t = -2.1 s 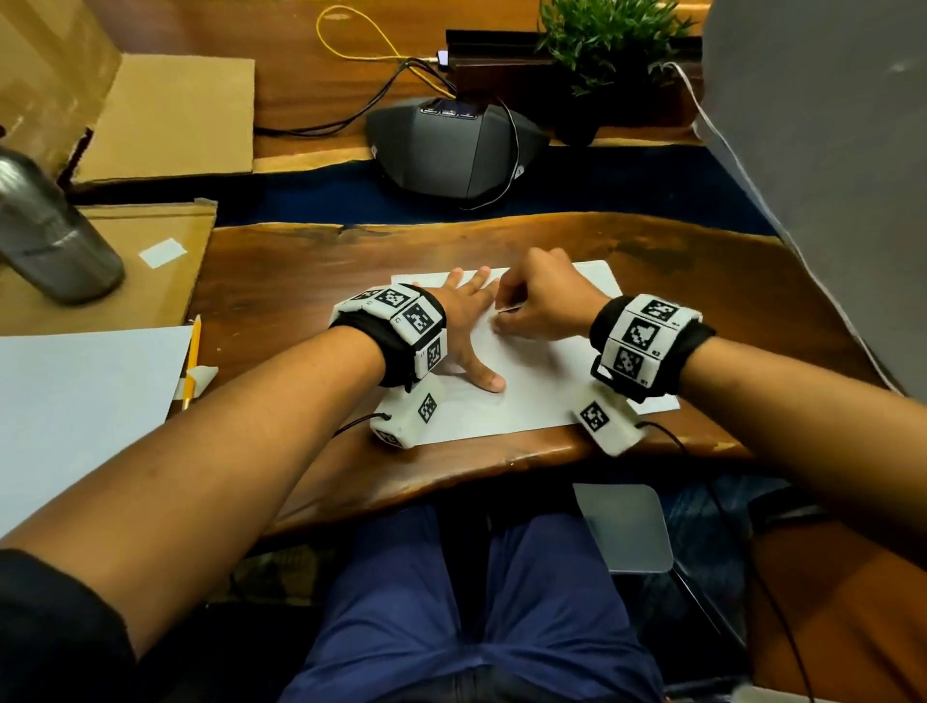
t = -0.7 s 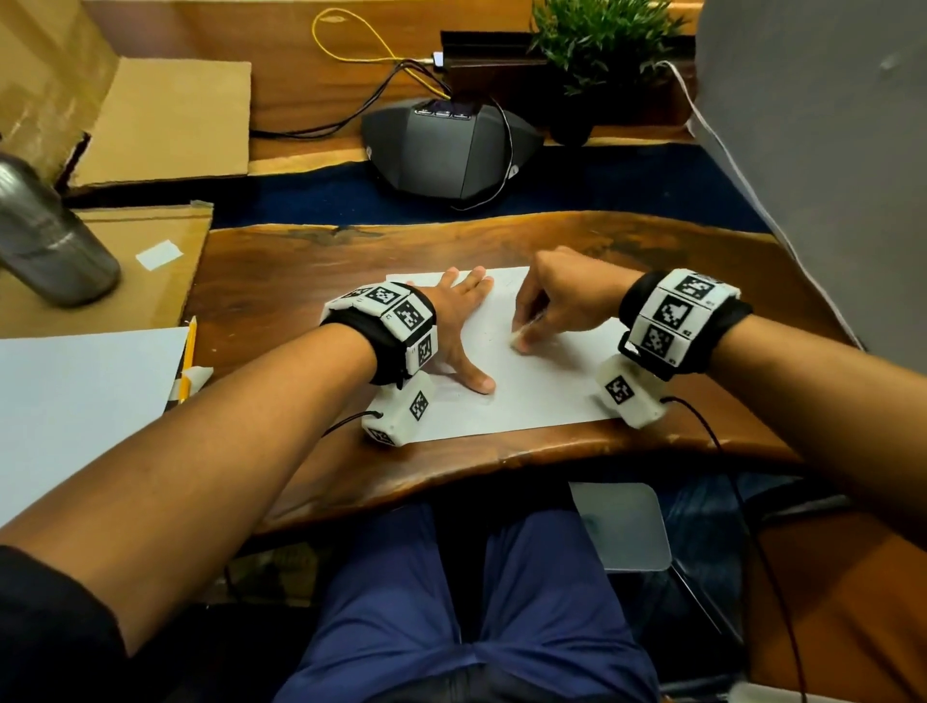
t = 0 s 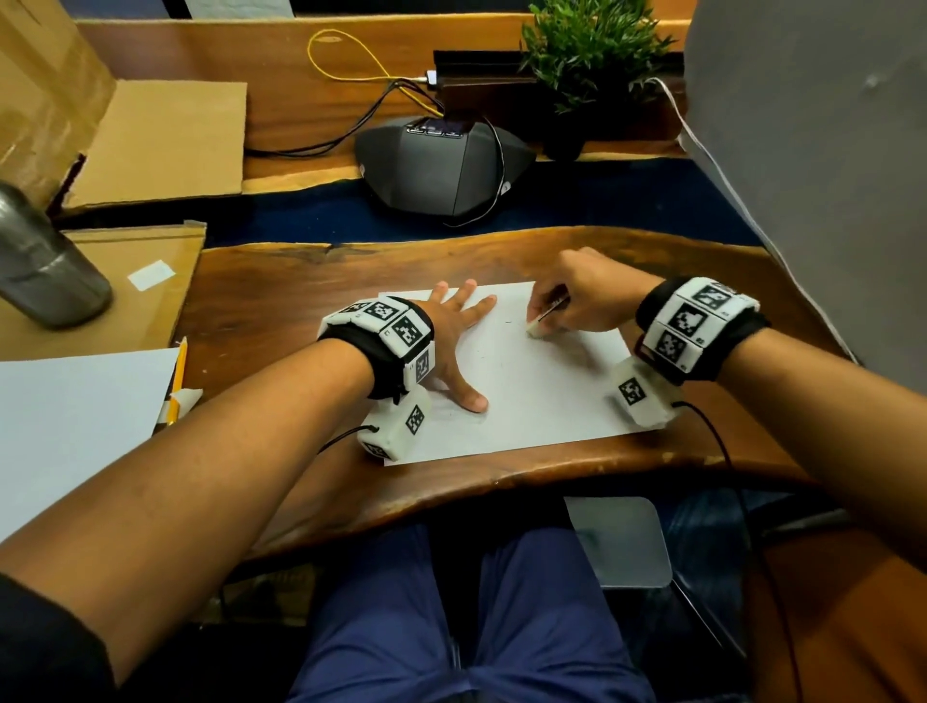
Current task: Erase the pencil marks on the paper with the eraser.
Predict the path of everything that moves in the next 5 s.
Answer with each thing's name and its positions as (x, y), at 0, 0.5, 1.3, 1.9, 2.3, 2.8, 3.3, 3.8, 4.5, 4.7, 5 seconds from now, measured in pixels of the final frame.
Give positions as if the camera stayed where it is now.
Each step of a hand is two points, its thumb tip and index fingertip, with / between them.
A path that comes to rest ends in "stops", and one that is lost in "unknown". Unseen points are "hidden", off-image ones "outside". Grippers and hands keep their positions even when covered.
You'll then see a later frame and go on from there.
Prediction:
white eraser with blue sleeve: (542, 320) (585, 307) (585, 306) (510, 327) (497, 355) (488, 316) (554, 327) (528, 347) (501, 306) (500, 341) (495, 321)
left hand: (478, 411)/(491, 297) (513, 460)/(560, 359) (492, 352)/(485, 292) (444, 431)/(449, 311) (442, 434)/(460, 313) (441, 433)/(460, 312) (481, 414)/(492, 313) (480, 422)/(502, 308) (481, 417)/(477, 294) stops
right hand: (535, 327)/(534, 318) (575, 314)/(577, 311) (574, 319)/(576, 311) (512, 338)/(504, 329) (493, 364)/(490, 356) (485, 332)/(481, 324) (546, 336)/(549, 331) (522, 354)/(527, 350) (489, 320)/(495, 310) (495, 360)/(492, 346) (484, 341)/(481, 326)

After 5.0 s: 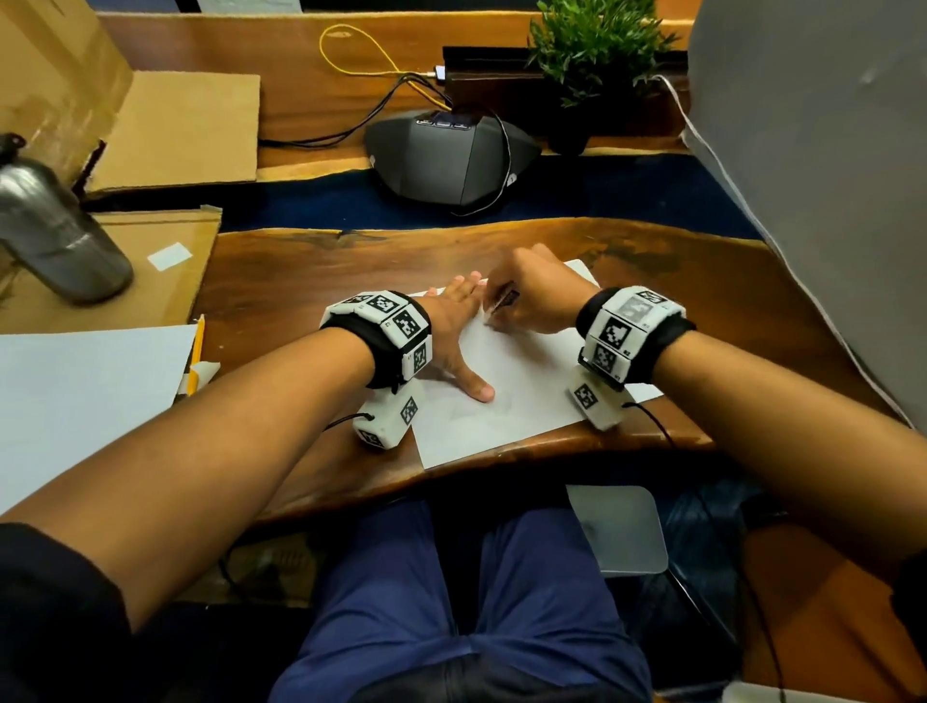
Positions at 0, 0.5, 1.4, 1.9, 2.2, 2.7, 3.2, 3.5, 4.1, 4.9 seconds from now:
white eraser with blue sleeve: (500, 304) (559, 297) (574, 306) (574, 305) (576, 307) (530, 371) (527, 360) (533, 354) (530, 364) (523, 365)
left hand: (488, 396)/(484, 277) (491, 396)/(482, 280) (497, 459)/(539, 382) (503, 369)/(509, 291) (472, 432)/(508, 340) (473, 438)/(509, 334) (473, 441)/(511, 335) (470, 444)/(510, 336) stops
right hand: (489, 324)/(487, 310) (549, 315)/(552, 306) (559, 328)/(563, 322) (560, 330)/(563, 323) (559, 324)/(568, 317) (516, 385)/(518, 373) (512, 373)/(516, 362) (515, 370)/(519, 359) (513, 380)/(517, 368) (509, 383)/(508, 374)

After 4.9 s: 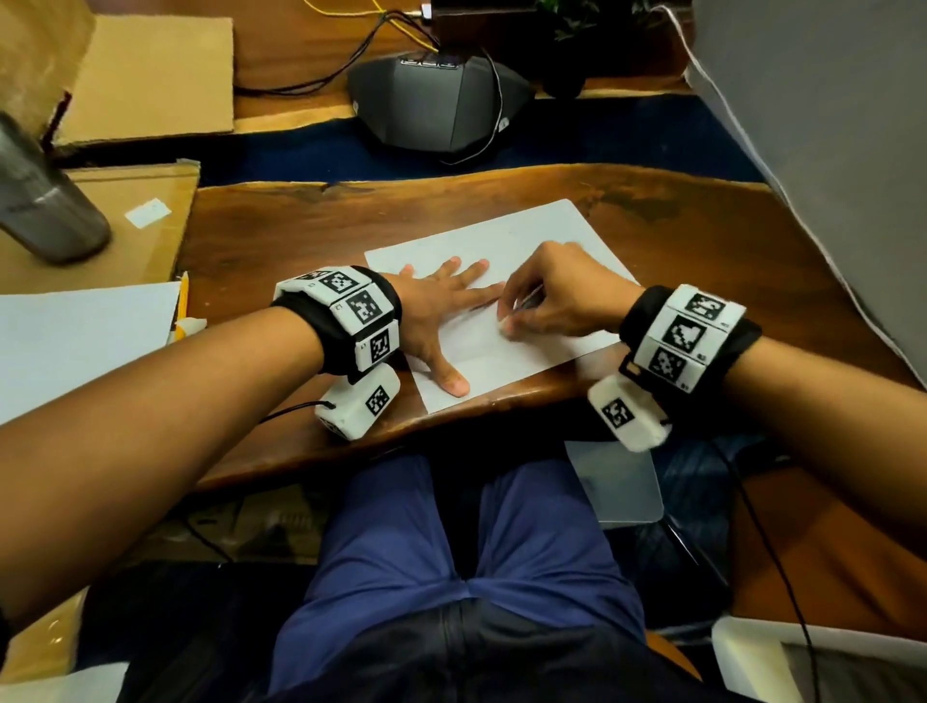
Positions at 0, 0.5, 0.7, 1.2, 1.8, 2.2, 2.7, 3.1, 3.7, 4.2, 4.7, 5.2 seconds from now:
white eraser with blue sleeve: (516, 313) (515, 300) (508, 300) (500, 310) (496, 301) (483, 321) (468, 338) (480, 308) (450, 345) (452, 342) (541, 296) (530, 266)
white paper sheet with faint pencil marks: (504, 300) (505, 300) (502, 300) (504, 298) (503, 299) (502, 299) (502, 299) (504, 298) (502, 297) (502, 296) (498, 289) (471, 271)
left hand: (459, 394)/(501, 284) (461, 394)/(502, 285) (462, 395)/(503, 287) (462, 392)/(501, 283) (462, 392)/(499, 285) (459, 395)/(497, 284) (459, 395)/(496, 285) (447, 395)/(491, 283) (437, 395)/(488, 289) (436, 396)/(485, 284) (470, 392)/(480, 270) (494, 363)/(505, 281)
right hand: (501, 332)/(500, 323) (497, 327)/(496, 316) (491, 325)/(491, 316) (485, 329)/(485, 319) (477, 328)/(477, 317) (466, 341)/(467, 329) (457, 352)/(456, 340) (462, 327)/(463, 315) (441, 359)/(438, 346) (442, 357)/(441, 343) (517, 315)/(522, 307) (513, 288)/(516, 274)

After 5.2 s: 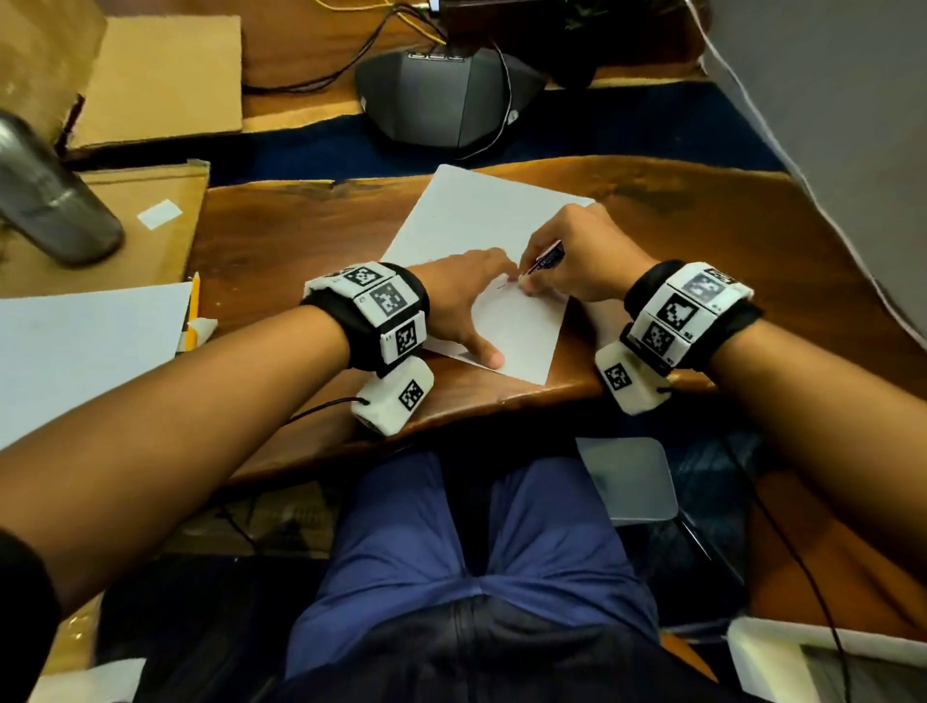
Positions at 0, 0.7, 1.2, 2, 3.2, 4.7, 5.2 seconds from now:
white eraser with blue sleeve: (540, 262) (517, 320) (550, 268) (531, 310) (518, 290) (544, 231) (542, 231)
white paper sheet with faint pencil marks: (481, 268) (485, 267) (486, 268) (485, 267) (484, 270) (485, 239) (484, 238)
left hand: (504, 362)/(515, 278) (493, 369)/(525, 266) (494, 368)/(525, 264) (492, 369)/(526, 263) (494, 374)/(520, 257) (507, 326)/(479, 248) (535, 377)/(519, 290)
right hand: (523, 285)/(526, 271) (509, 339)/(508, 330) (529, 292)/(531, 281) (518, 331)/(517, 321) (509, 304)/(508, 295) (518, 254)/(527, 250) (515, 250)/(523, 248)

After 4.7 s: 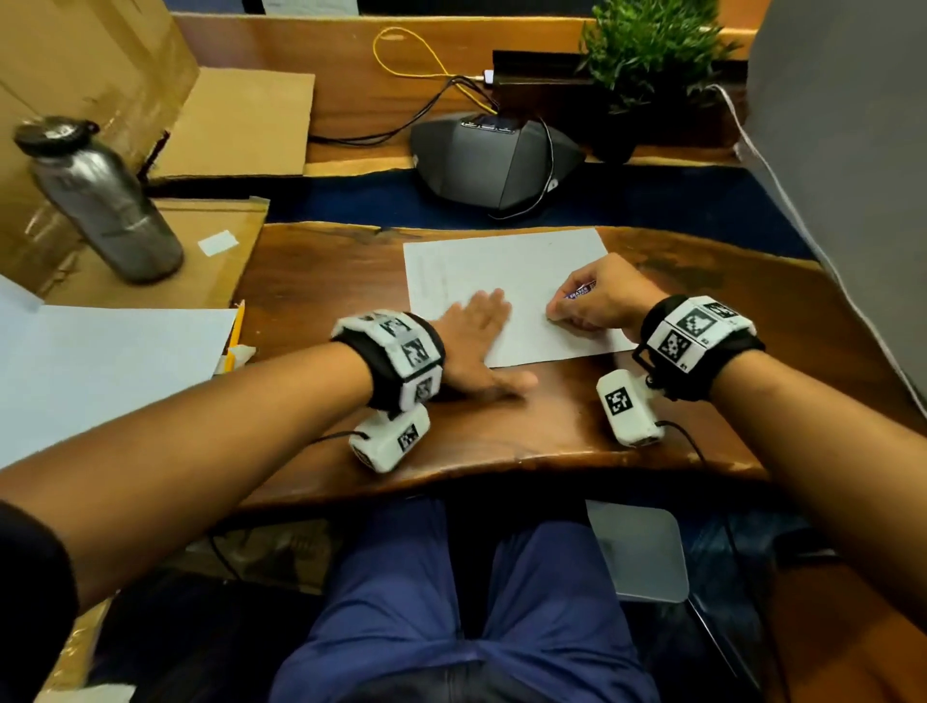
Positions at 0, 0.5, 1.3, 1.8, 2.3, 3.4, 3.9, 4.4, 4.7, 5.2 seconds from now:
white eraser with blue sleeve: (574, 296) (572, 296) (488, 271) (485, 283) (486, 282) (477, 273) (482, 299) (469, 271) (470, 269) (513, 264)
left hand: (530, 385)/(509, 305) (554, 440)/(544, 350) (469, 366)/(462, 268) (470, 367)/(465, 268) (470, 366)/(464, 266) (469, 368)/(466, 269) (472, 369)/(465, 268) (472, 367)/(457, 264) stops
right hand: (546, 315)/(556, 311) (544, 311)/(552, 310) (473, 292)/(477, 284) (473, 309)/(473, 299) (473, 307)/(472, 296) (463, 297)/(465, 286) (470, 326)/(469, 317) (453, 296)/(456, 284) (455, 290)/(459, 278) (496, 284)/(499, 279)

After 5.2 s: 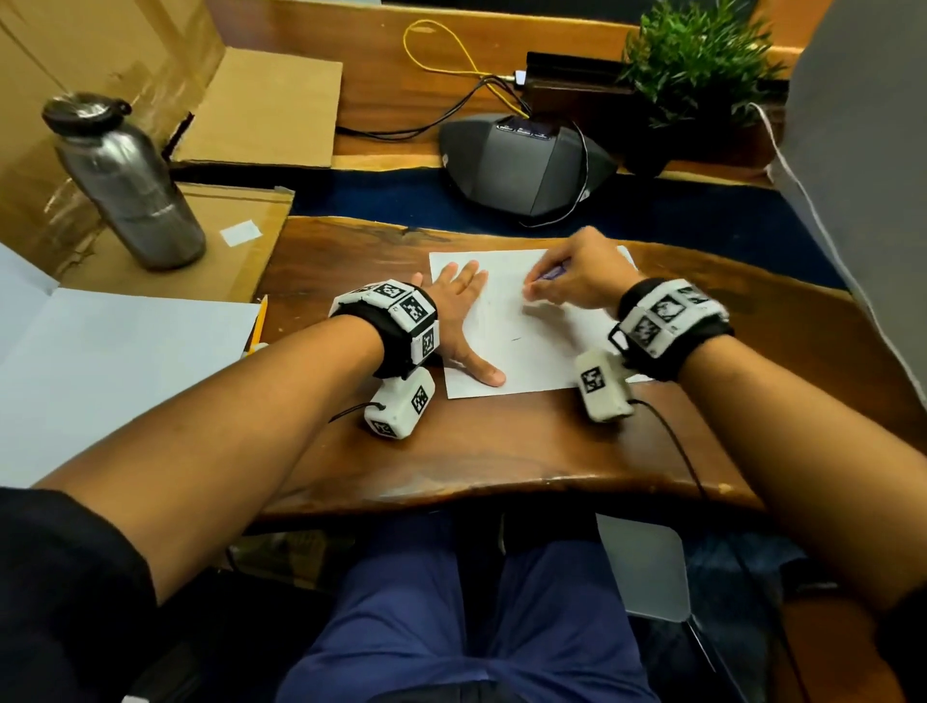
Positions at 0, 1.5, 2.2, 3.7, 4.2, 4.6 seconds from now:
white eraser with blue sleeve: (546, 277) (601, 292) (527, 309) (629, 296) (601, 282) (516, 269)
left hand: (497, 380)/(482, 270) (484, 363)/(513, 285) (482, 362)/(515, 282) (581, 436)/(566, 342) (495, 363)/(481, 271) (492, 363)/(485, 272)
right hand: (527, 296)/(530, 290) (579, 313)/(584, 307) (512, 323)/(523, 316) (602, 318)/(614, 315) (578, 308)/(589, 300) (503, 295)/(505, 286)

